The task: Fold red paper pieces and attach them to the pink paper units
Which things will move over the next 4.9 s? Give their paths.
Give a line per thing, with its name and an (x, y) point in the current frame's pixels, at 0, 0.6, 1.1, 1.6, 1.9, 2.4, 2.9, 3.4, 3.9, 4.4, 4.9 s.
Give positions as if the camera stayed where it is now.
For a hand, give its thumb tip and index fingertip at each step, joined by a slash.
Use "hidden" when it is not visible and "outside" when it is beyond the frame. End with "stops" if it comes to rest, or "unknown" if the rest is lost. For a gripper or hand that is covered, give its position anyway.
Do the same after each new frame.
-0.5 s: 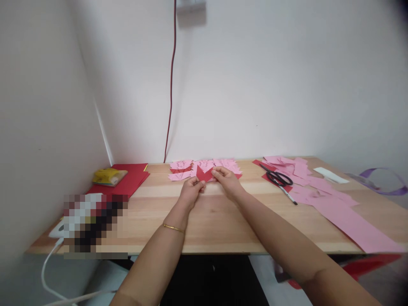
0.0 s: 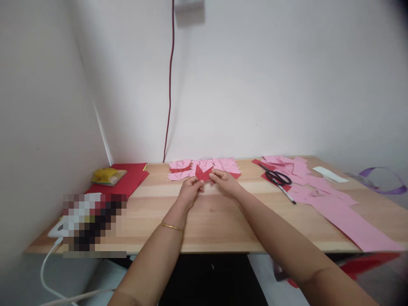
right hand: (209, 176)/(210, 179) (210, 184)/(206, 184) (211, 182)/(209, 183) (211, 185)/(210, 184) (211, 183)/(210, 183) (211, 183)/(211, 180) (211, 180)/(211, 177) (211, 178)/(213, 176) (211, 179)/(213, 175) (209, 182)/(211, 180) (208, 183)/(210, 182)

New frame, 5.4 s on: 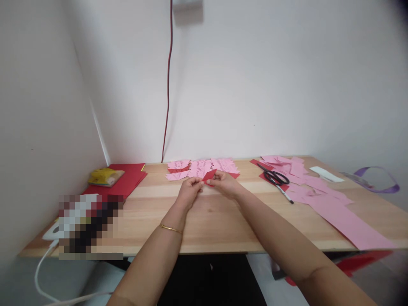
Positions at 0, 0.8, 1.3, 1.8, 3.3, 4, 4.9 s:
folded red paper piece: (208, 176) (209, 187) (207, 188) (208, 189) (206, 178) stops

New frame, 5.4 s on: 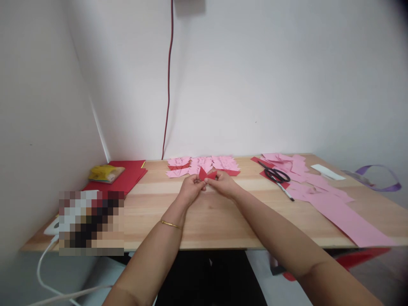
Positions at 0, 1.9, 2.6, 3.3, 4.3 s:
left hand: (209, 181)/(204, 183) (207, 182)/(203, 187) (208, 179)/(205, 183) (204, 178)/(201, 171) (208, 181)/(207, 182)
right hand: (206, 180)/(208, 181) (206, 177)/(207, 179) (207, 175)/(209, 180) (216, 163)/(209, 169) (208, 175)/(208, 175)

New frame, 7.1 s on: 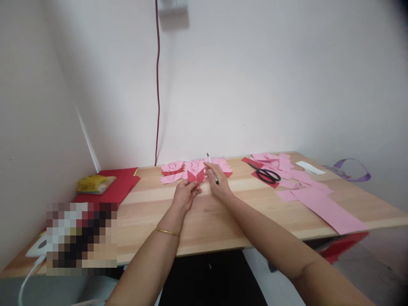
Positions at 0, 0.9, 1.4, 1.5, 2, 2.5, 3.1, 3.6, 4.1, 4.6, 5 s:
white pen with black tip: (213, 169) (216, 185) (216, 186) (215, 185) (215, 186) (215, 186) (216, 185) (216, 184) (216, 185) (215, 185) (220, 179)
right hand: (209, 172)/(203, 166) (203, 177)/(201, 176) (201, 181)/(200, 181) (201, 182)/(199, 183) (201, 182)/(198, 183) (200, 182)/(198, 183) (202, 181)/(200, 182) (201, 181)/(199, 183) (201, 182)/(199, 183) (201, 181)/(199, 182) (212, 171)/(208, 169)

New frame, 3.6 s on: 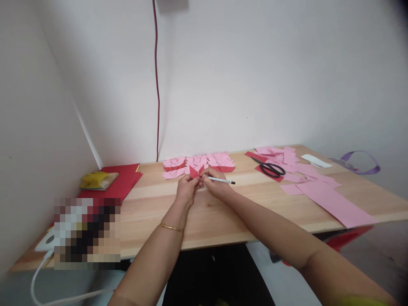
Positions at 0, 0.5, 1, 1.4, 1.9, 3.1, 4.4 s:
white pen with black tip: (219, 179) (220, 180) (219, 180) (224, 174) hidden (259, 173) (259, 173)
left hand: (202, 178)/(199, 176) (202, 178)/(199, 177) (202, 177)/(200, 176) (200, 176)/(197, 175) (200, 177)/(197, 175) (204, 177)/(204, 175) (207, 178)/(204, 184)
right hand: (204, 176)/(202, 179) (204, 177)/(202, 178) (204, 176)/(202, 177) (214, 166)/(211, 164) unknown

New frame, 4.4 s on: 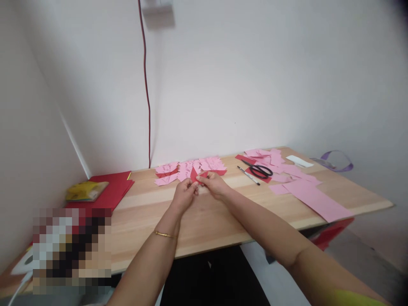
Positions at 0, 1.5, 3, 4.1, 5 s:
right hand: (198, 177)/(202, 182) (198, 181)/(198, 182) (196, 182)/(197, 183) (199, 184)/(198, 170) (201, 185)/(198, 185)

